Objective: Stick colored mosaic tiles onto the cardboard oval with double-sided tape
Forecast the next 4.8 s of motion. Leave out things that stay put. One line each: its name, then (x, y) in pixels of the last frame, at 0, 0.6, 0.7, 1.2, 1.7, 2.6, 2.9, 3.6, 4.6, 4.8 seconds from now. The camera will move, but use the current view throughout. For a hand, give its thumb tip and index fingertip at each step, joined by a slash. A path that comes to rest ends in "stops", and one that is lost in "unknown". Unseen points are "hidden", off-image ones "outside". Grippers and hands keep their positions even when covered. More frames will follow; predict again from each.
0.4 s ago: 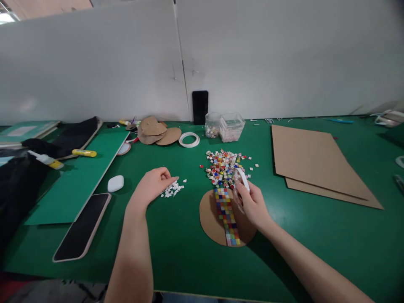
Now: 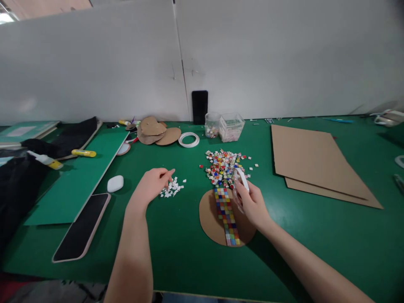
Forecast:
left hand: (176, 171)/(172, 184) (170, 173)/(171, 162) (174, 174)/(173, 166) (177, 174)/(175, 174) (169, 173)/(174, 170) (173, 171)/(172, 171) (174, 174)/(172, 164) (174, 177)/(176, 174) stops

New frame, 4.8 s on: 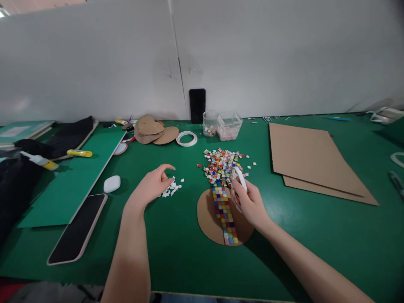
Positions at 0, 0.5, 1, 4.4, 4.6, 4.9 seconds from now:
white double-sided tape roll: (239, 179) (239, 179) (239, 179) hidden (238, 225) (230, 175)
left hand: (176, 177)/(175, 172) (177, 177)/(176, 172) (177, 176)/(177, 178) (174, 171)/(176, 173) (175, 162)/(179, 163) (214, 177)/(216, 186)

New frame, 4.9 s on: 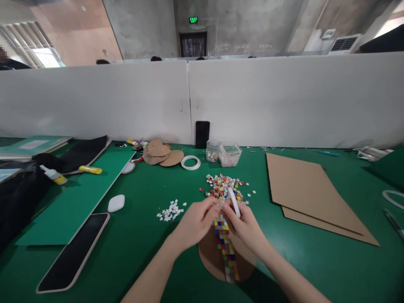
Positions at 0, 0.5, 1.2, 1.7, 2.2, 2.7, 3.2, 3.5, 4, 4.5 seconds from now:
white double-sided tape roll: (232, 203) (229, 203) (226, 206) (227, 201) (223, 212) stops
left hand: (218, 203)/(219, 212) (220, 205)/(216, 217) (218, 205)/(225, 195) (213, 195)/(216, 195) (206, 188)/(210, 196) (214, 196)/(217, 204) (213, 195)/(221, 206) (214, 194)/(222, 205) (216, 199)/(223, 204) (215, 198)/(221, 205)
right hand: (223, 203)/(226, 216) (227, 204)/(227, 216) (222, 213)/(232, 230) (225, 206)/(222, 211) (221, 214)/(218, 220) (222, 215)/(216, 219) (221, 214)/(218, 222) (222, 214)/(218, 222) (222, 212)/(218, 220) (223, 213)/(216, 217)

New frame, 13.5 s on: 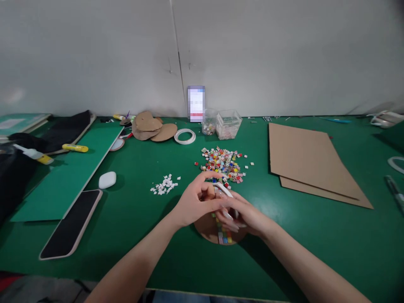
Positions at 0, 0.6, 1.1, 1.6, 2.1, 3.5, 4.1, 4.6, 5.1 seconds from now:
white double-sided tape roll: (223, 191) (228, 184) stops
left hand: (227, 201)/(222, 178) (220, 201)/(220, 209) (219, 200)/(215, 202) (216, 200)/(218, 204) (217, 206)/(215, 209) (219, 208)/(217, 209) (215, 206)/(215, 209) (214, 204)/(217, 208) (216, 201)/(217, 205)
right hand: (216, 198)/(226, 213) (225, 186)/(226, 200) (220, 187)/(222, 202) (220, 186)/(225, 201) (219, 190)/(217, 200) (220, 190)/(220, 202) stops

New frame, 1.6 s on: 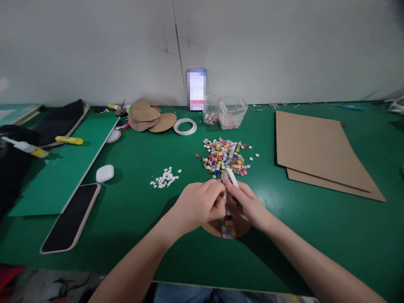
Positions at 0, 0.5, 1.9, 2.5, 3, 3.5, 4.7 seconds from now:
left hand: (219, 195)/(221, 199) (221, 201)/(218, 205) (222, 204)/(221, 205) (218, 202)/(219, 205) (218, 200)/(220, 204) (219, 197)/(221, 201) (220, 197)/(221, 199)

